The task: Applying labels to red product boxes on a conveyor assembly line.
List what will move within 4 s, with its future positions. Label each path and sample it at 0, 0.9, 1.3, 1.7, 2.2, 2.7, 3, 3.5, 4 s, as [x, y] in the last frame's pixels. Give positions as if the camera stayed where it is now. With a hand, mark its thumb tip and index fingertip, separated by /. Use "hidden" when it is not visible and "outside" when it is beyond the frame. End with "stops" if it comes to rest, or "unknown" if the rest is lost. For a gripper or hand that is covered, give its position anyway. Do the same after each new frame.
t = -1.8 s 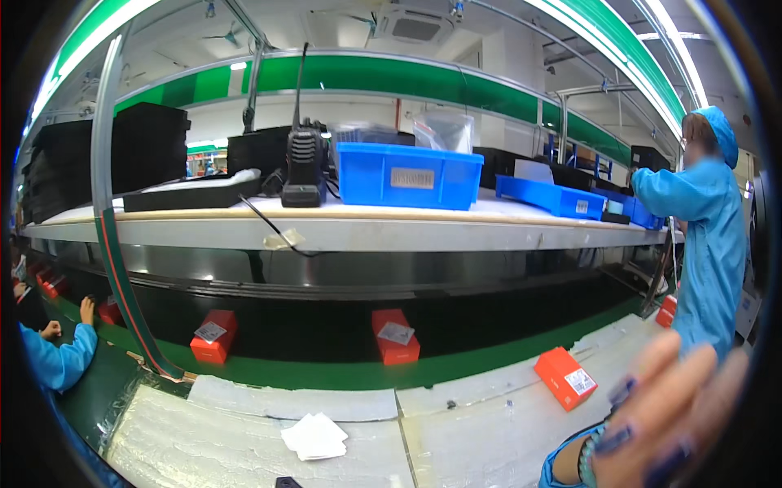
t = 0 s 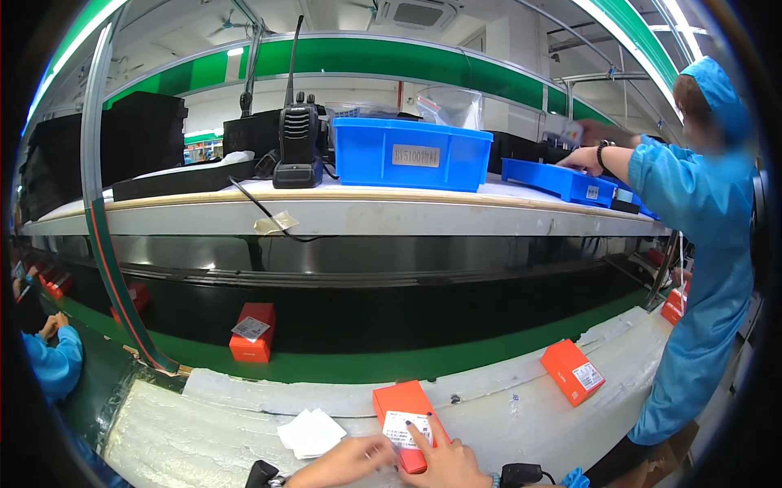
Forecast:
white barcode label: [407, 429] [366, 437] [405, 406] [420, 424] [424, 438] [423, 437] [424, 437] [425, 437] [414, 440]
left hand: [394, 457]/[392, 459] [354, 439]/[364, 428] [295, 415]/[306, 405] [326, 432]/[322, 425] [379, 477]/[397, 464] [384, 483]/[402, 470] [383, 483]/[401, 470] [384, 483]/[404, 470] [381, 480]/[396, 467]
right hand: [405, 463]/[418, 420] [352, 444]/[333, 434] [410, 409]/[393, 397] [423, 417]/[404, 391] [418, 435]/[400, 414] [418, 437]/[400, 418] [419, 437]/[401, 419] [421, 438]/[402, 422] [407, 454]/[397, 433]

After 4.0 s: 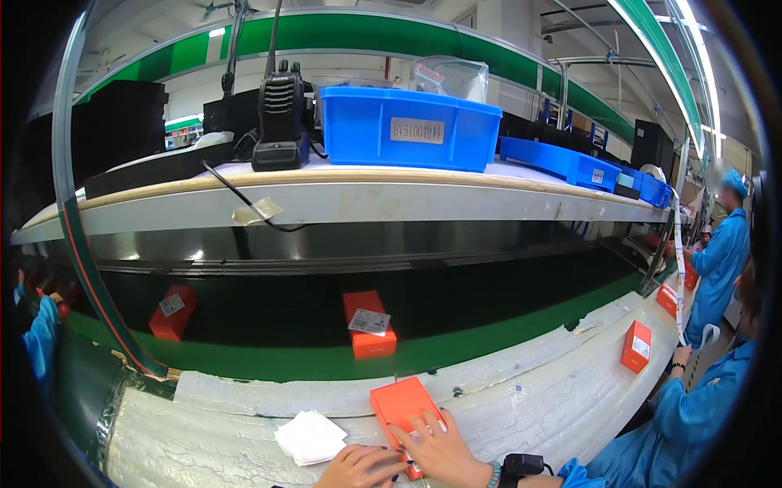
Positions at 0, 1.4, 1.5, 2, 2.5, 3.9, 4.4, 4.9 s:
red product box: [412, 422] [565, 356] stops
red product box: [369, 323] [405, 371] [405, 406] [405, 438] stops
white barcode label: [422, 444] [579, 362] stops
white barcode label: [369, 322] [409, 371] [410, 414] [399, 458] [362, 470] [421, 460] stops
left hand: [388, 478]/[402, 464] [375, 460]/[379, 448] [378, 461]/[380, 452] [374, 448]/[376, 445] [362, 452]/[366, 449] outside/[413, 480] stops
right hand: [413, 448]/[401, 428] [407, 401]/[421, 371] [416, 440]/[423, 404] [419, 475]/[412, 444] [410, 464]/[388, 452] [426, 441]/[404, 421] stops

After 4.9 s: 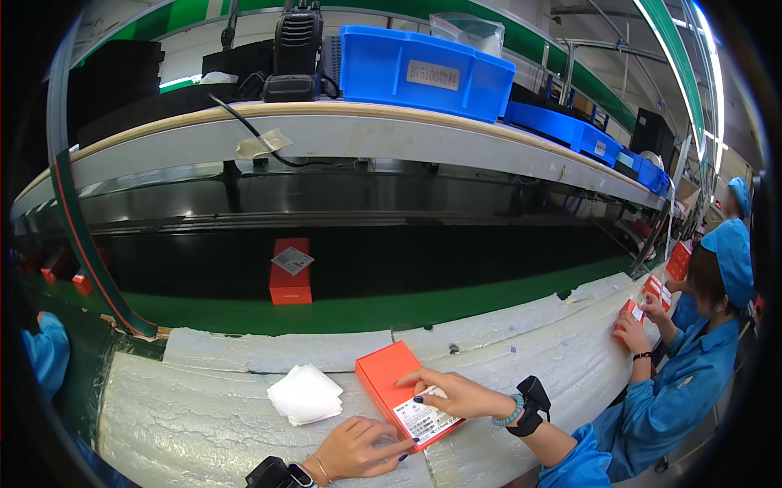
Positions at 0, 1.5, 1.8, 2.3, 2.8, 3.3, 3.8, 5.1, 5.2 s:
red product box: [291, 271] [291, 271] [291, 271] [365, 264] [385, 370] [400, 391] stops
white barcode label: [426, 415] hidden [572, 332] [572, 332] [572, 332] hidden hidden hidden hidden
white barcode label: [292, 260] [292, 260] [292, 260] [367, 256] [381, 363] [392, 419] [389, 426] [358, 415] [361, 415]
left hand: [396, 455]/[413, 441] [394, 438]/[396, 431] [385, 435]/[385, 428] [398, 428]/[393, 420] [379, 408]/[381, 404] [376, 414]/[380, 408] [398, 439]/[401, 436] [260, 377]/[267, 376] [265, 378]/[271, 381]
right hand: [422, 398]/[401, 381] [490, 323]/[479, 317] [394, 310]/[384, 286] [362, 289]/[380, 261] [411, 412]/[420, 368] [412, 421]/[397, 403] [393, 426]/[367, 415] [398, 432]/[369, 423] [399, 431]/[371, 420]

